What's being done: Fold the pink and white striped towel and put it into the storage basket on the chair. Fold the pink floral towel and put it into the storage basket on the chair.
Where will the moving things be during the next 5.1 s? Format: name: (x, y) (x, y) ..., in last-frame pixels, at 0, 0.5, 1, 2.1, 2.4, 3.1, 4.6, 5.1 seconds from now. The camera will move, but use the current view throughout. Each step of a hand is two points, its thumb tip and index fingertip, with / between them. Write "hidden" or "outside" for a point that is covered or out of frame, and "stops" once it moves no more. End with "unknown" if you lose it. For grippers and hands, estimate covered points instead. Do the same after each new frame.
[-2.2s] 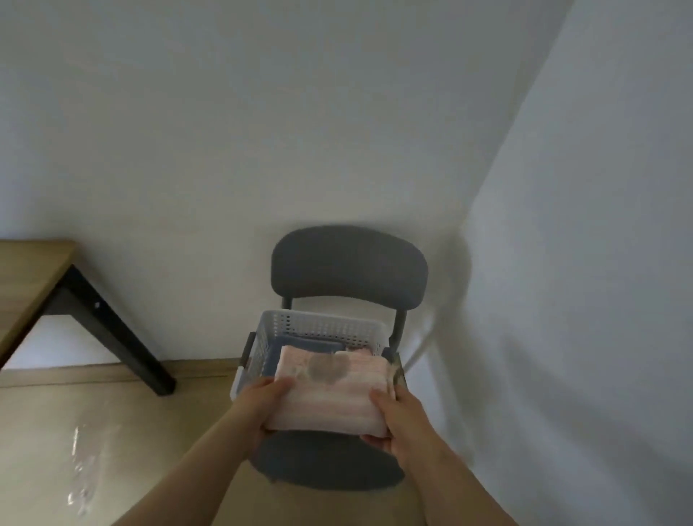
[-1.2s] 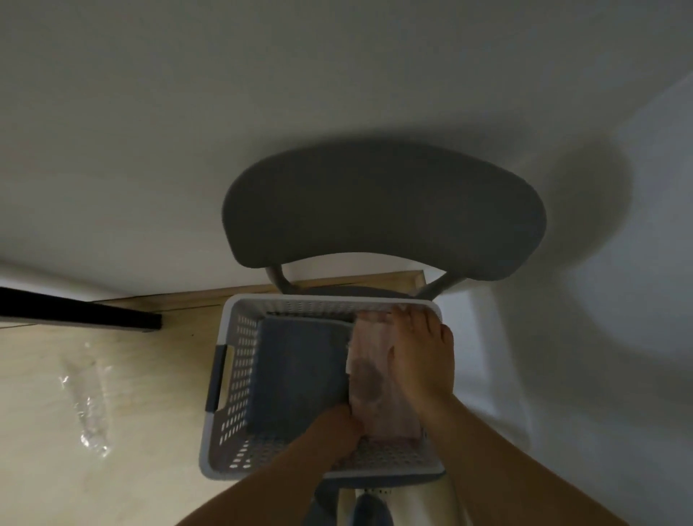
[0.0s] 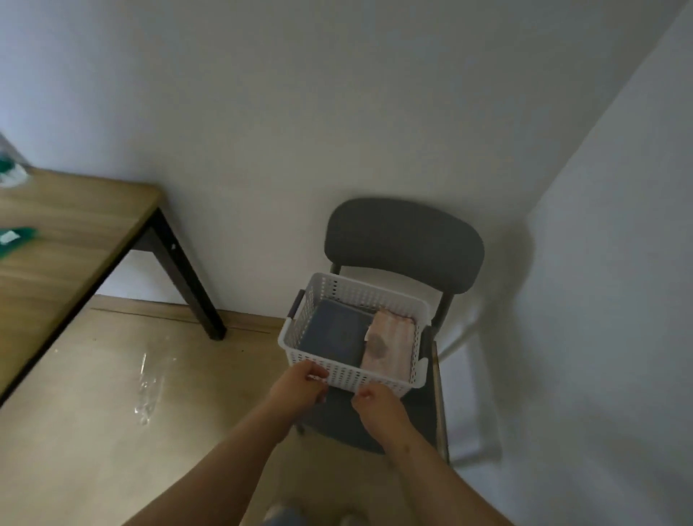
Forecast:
left hand: (323, 383)/(329, 376) outside outside outside outside outside unknown
right hand: (353, 395)/(348, 408) outside outside outside outside outside unknown

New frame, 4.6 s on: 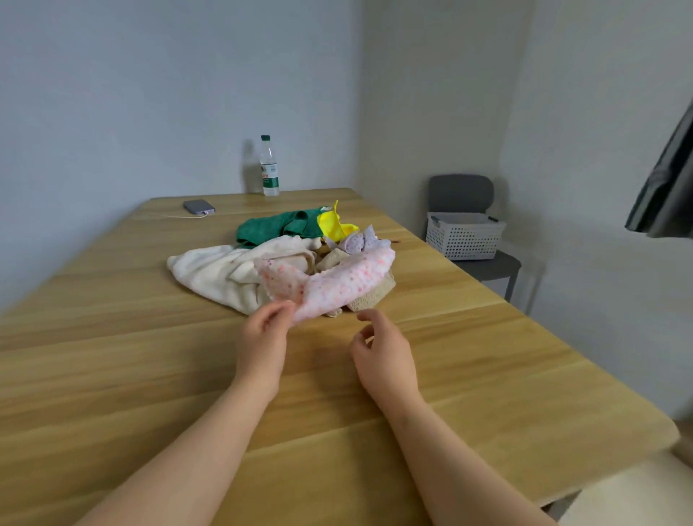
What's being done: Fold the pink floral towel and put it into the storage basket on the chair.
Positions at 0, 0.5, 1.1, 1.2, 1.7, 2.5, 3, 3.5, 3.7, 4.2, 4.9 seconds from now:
pink floral towel: (328, 285) (329, 287) (337, 318) (332, 326) (328, 357) (339, 412) (378, 412) (369, 400) (374, 405) (380, 409) (366, 354)
left hand: (293, 304)/(297, 298) (328, 357)/(347, 326) (324, 346)/(333, 331) (323, 348)/(321, 338) (335, 366)/(324, 362) (323, 352)/(317, 326) (370, 374)/(365, 346) (353, 374)/(344, 359) (333, 432)/(338, 420) (319, 525)/(337, 452) (301, 318)/(285, 303)
right hand: (357, 331)/(353, 308) (375, 322)/(371, 302) (340, 352)/(340, 359) (365, 344)/(368, 355) (385, 339)/(390, 291) (346, 338)/(346, 317) (400, 354)/(400, 348) (416, 404)/(412, 388) (459, 448)/(457, 433) (465, 462)/(476, 463) (417, 294)/(427, 284)

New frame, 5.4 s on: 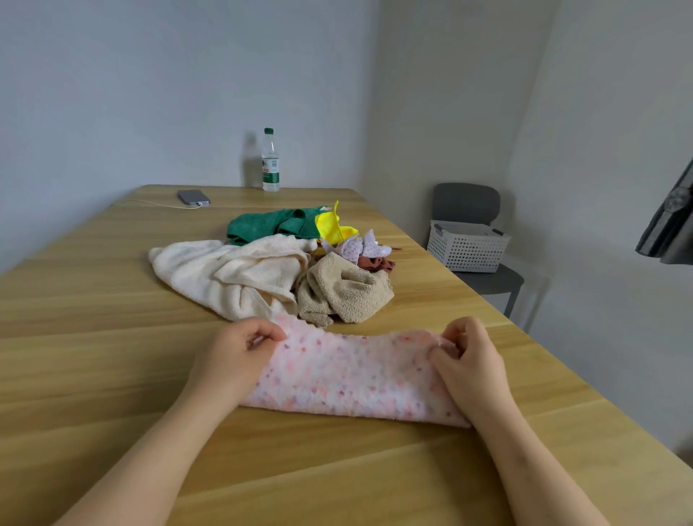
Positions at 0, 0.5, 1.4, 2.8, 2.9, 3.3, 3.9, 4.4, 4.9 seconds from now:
pink floral towel: (353, 375) (357, 372) (359, 378) (407, 376) (407, 376) (370, 381) (351, 378) (369, 376) (398, 380)
left hand: (273, 337)/(290, 339) (298, 365)/(309, 355) (290, 341)/(301, 313) (355, 391)/(345, 345) (356, 393)/(346, 352) (335, 381)/(316, 310) (314, 359)/(329, 344) (360, 406)/(376, 371) (378, 424)/(390, 385)
right hand: (437, 348)/(440, 339) (430, 351)/(435, 337) (435, 342)/(438, 333) (486, 371)/(502, 345) (484, 371)/(500, 341) (400, 337)/(401, 300) (351, 387)/(349, 373) (402, 374)/(420, 369) (443, 372)/(441, 368)

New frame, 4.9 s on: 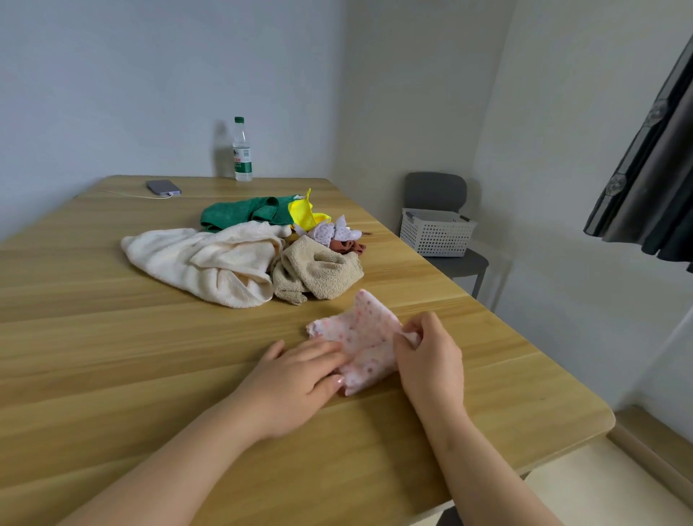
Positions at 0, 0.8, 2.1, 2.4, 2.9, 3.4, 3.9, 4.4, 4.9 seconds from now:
pink floral towel: (364, 342) (336, 341) (416, 263) (556, 276) (681, 247) (570, 189) (508, 183) (452, 196) (439, 231)
left hand: (345, 374)/(358, 348) (321, 337)/(323, 342) (394, 262)/(390, 260) (518, 268)/(520, 262) (638, 244)/(643, 240) (545, 187)/(544, 184) (504, 188)/(495, 185) (453, 201)/(442, 197) (439, 231)/(432, 231)
right hand: (403, 334)/(401, 330) (341, 351)/(344, 340) (442, 273)/(437, 276) (588, 292)/(577, 294) outside/(691, 260) (577, 205)/(580, 202) (513, 191)/(512, 191) (472, 203)/(470, 202) (453, 220)/(450, 223)

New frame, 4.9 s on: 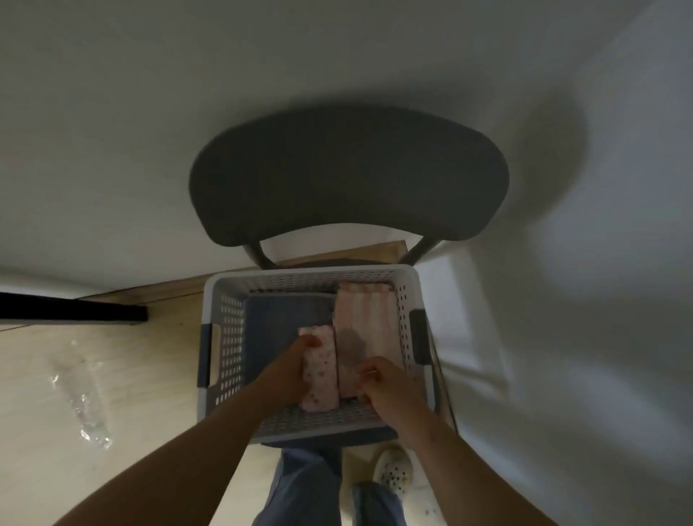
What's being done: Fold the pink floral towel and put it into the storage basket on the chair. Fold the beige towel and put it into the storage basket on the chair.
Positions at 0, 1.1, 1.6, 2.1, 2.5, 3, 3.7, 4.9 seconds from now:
left hand: (314, 378)/(315, 334) outside outside unknown
right hand: (363, 374)/(352, 373) outside outside unknown

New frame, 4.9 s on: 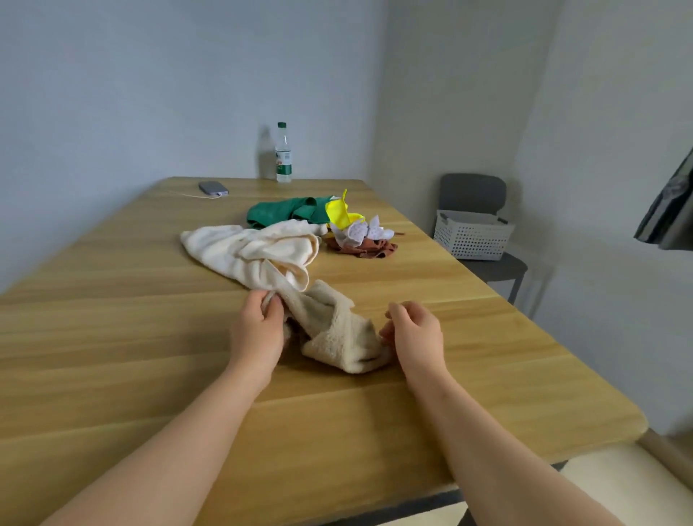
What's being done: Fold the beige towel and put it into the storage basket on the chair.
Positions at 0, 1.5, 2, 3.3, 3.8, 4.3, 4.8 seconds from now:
beige towel: (334, 328) (336, 305) (328, 316) (342, 315) (361, 310) (346, 322) (364, 331)
left hand: (275, 291)/(285, 291) (292, 279)/(287, 260) (280, 284)/(290, 285) (349, 316)/(350, 313) (294, 272)/(303, 273) (296, 297)/(297, 263) (316, 297)/(296, 306)
right hand: (390, 303)/(382, 314) (356, 317)/(354, 303) (392, 282)/(391, 295) (384, 314)/(384, 318) (445, 316)/(452, 316) (388, 296)/(383, 301) (361, 314)/(343, 305)

